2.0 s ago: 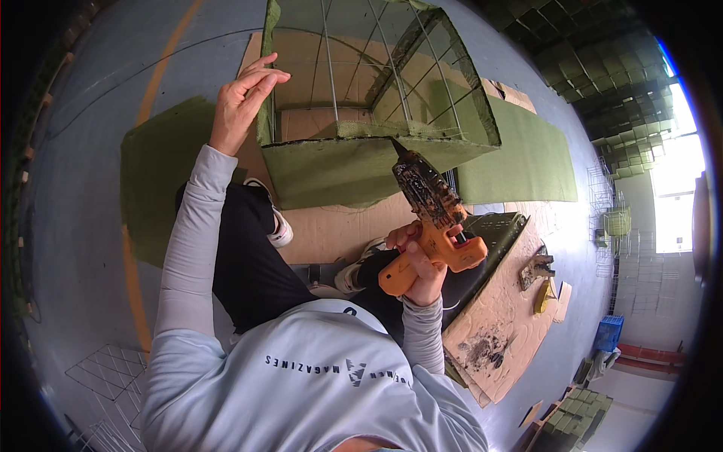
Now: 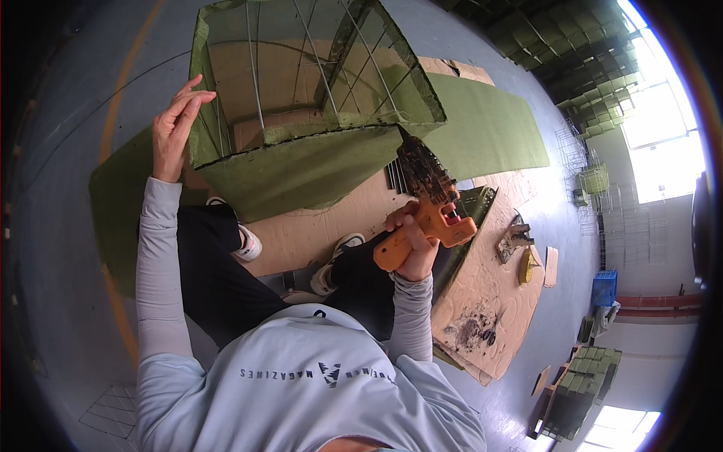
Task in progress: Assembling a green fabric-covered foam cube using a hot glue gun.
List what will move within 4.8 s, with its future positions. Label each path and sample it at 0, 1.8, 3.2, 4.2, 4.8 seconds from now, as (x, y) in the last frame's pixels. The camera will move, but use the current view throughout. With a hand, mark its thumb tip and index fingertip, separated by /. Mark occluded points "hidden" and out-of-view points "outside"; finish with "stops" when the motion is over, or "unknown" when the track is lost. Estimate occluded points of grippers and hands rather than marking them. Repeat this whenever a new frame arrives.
orange hot glue gun: (434, 203) (458, 198) (466, 198) (453, 202) (437, 205)
right hand: (405, 221)/(412, 203) (432, 206)/(436, 194) (442, 204)/(445, 191) (426, 213)/(429, 199) (409, 219)/(414, 201)

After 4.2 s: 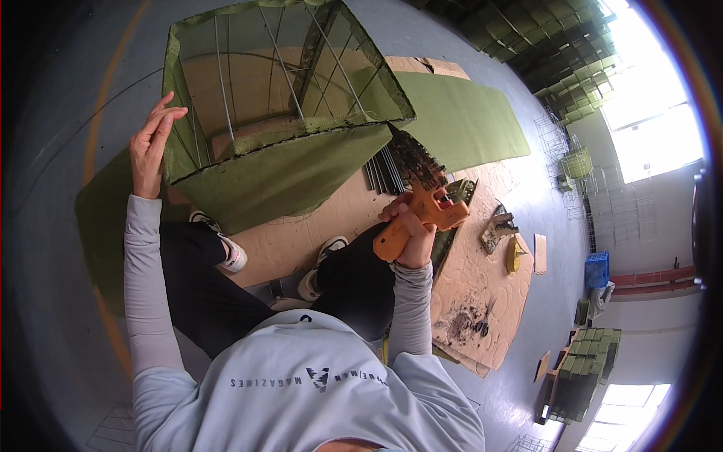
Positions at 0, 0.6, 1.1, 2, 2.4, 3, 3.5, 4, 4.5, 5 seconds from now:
orange hot glue gun: (428, 197) (409, 202) (391, 205) (352, 215) (333, 220) (306, 225) (283, 231) (282, 230) (277, 236) (326, 232)
left hand: (168, 115)/(183, 112) (170, 113)/(184, 112) (170, 113)/(185, 110) (173, 113)/(186, 110) (176, 113)/(188, 110) (177, 112)/(190, 110) (179, 113)/(191, 110) (180, 111)/(192, 109) (184, 110)/(195, 108) (186, 110)/(198, 107)
right hand: (402, 209)/(404, 196) (385, 217)/(390, 198) (371, 224)/(375, 205) (341, 239)/(342, 221) (327, 244)/(328, 225) (311, 251)/(312, 230) (293, 259)/(293, 240) (298, 257)/(299, 237) (294, 259)/(296, 240) (346, 257)/(342, 233)

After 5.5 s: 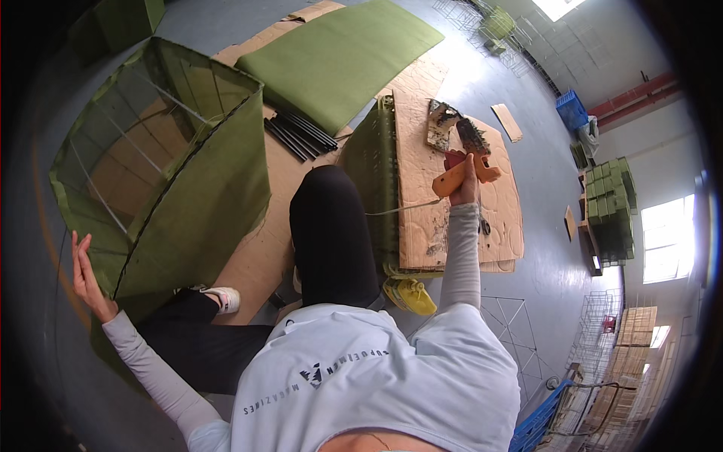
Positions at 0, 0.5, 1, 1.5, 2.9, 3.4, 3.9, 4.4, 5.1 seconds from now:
orange hot glue gun: (472, 162) (459, 148) (437, 131) stops
green mesh fabric sheet: (121, 350) (121, 350) (121, 350) (121, 350) (90, 388) (42, 157) (79, 86) (79, 94) (89, 128)
left hand: (78, 251)/(85, 236) (76, 247)/(80, 232) (69, 256)/(75, 243) (155, 332)/(170, 338) (72, 378)/(70, 381) unknown
right hand: (472, 155)/(462, 149) (461, 145)/(449, 155) (378, 130)/(380, 135) (398, 212)/(388, 210) (347, 139)/(351, 140) (405, 158)/(405, 163) (148, 24)/outside (159, 3)/(159, 5) (231, 34)/(217, 30)

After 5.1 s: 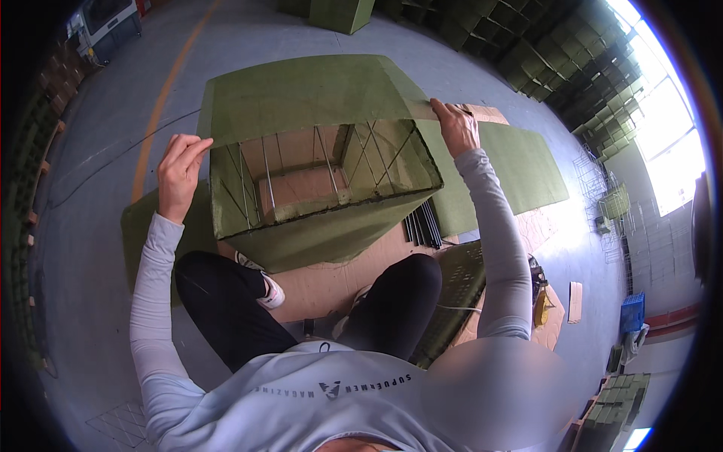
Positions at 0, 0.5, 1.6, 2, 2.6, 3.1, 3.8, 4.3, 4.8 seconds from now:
green mesh fabric sheet: (314, 99) (319, 121) (317, 150) (308, 150) (303, 152) (317, 153) (298, 150) (308, 149) (318, 149)
left hand: (204, 150)/(205, 140) (210, 193)/(208, 183) (211, 231)/(213, 221) (210, 238)/(212, 228) (217, 245)/(216, 238) (212, 245)/(211, 240) (213, 249)/(213, 243) (183, 138)/(190, 148) (208, 128)/(209, 132)
right hand: (440, 114)/(432, 101) (455, 154)/(444, 136) (460, 182)/(451, 163) (459, 185)/(450, 164) (464, 192)/(455, 169) (461, 192)/(457, 168) (454, 164)/(449, 165) (439, 132)/(433, 142) (430, 128)/(426, 133)

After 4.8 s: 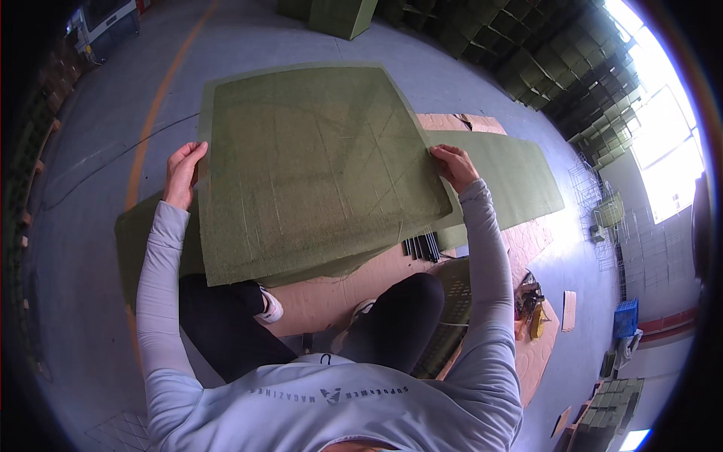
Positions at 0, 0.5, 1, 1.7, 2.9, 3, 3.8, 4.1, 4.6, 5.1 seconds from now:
green mesh fabric sheet: (319, 167) (310, 162) (319, 166) (315, 169) (321, 173) (321, 172) (316, 175) (314, 163) (317, 164) (316, 182)
left hand: (204, 143)/(204, 147) (205, 138)/(210, 144) (201, 118)/(204, 128) (210, 95)/(208, 102) (207, 102)/(206, 106) (208, 102)/(207, 106) (196, 123)/(199, 123) (203, 131)/(205, 143) (200, 150)/(202, 150) (267, 242)/(258, 182)
right hand: (434, 146)/(429, 150) (425, 135)/(420, 139) (433, 118)/(430, 129) (402, 91)/(402, 98) (449, 151)/(447, 157) (453, 159)/(451, 164) (439, 180)/(435, 186) (459, 185)/(454, 189) (461, 184)/(452, 191) (413, 214)/(421, 171)

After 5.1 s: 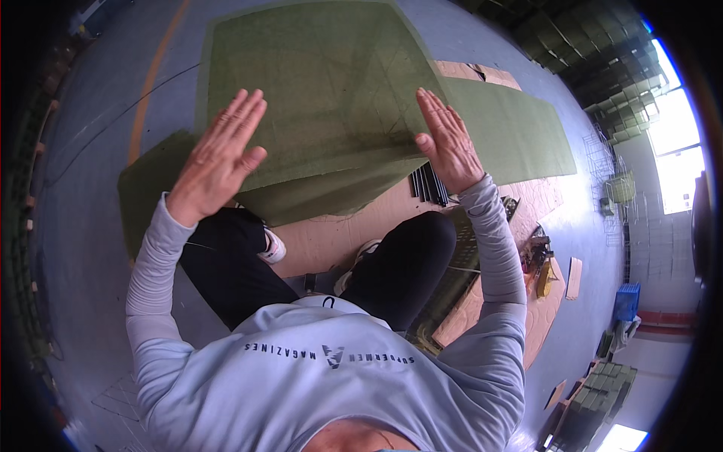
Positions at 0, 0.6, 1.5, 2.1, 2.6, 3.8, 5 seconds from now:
green mesh fabric sheet: (319, 93) (306, 94) (293, 93) (320, 89) (323, 120) (320, 99) (310, 107)
left hand: (263, 152)/(257, 96) (250, 208)/(233, 146) (205, 202)/(208, 192) (198, 91)/(203, 89) (218, 29)/(204, 23) (213, 34)/(213, 34) (209, 36)/(209, 39)
right hand: (422, 132)/(431, 92) (390, 154)/(400, 101) (273, 31)/(283, 1) (230, 57)/(239, 33) (239, 51)/(248, 26) (445, 59)/(444, 68) (398, 7)/(399, 13)

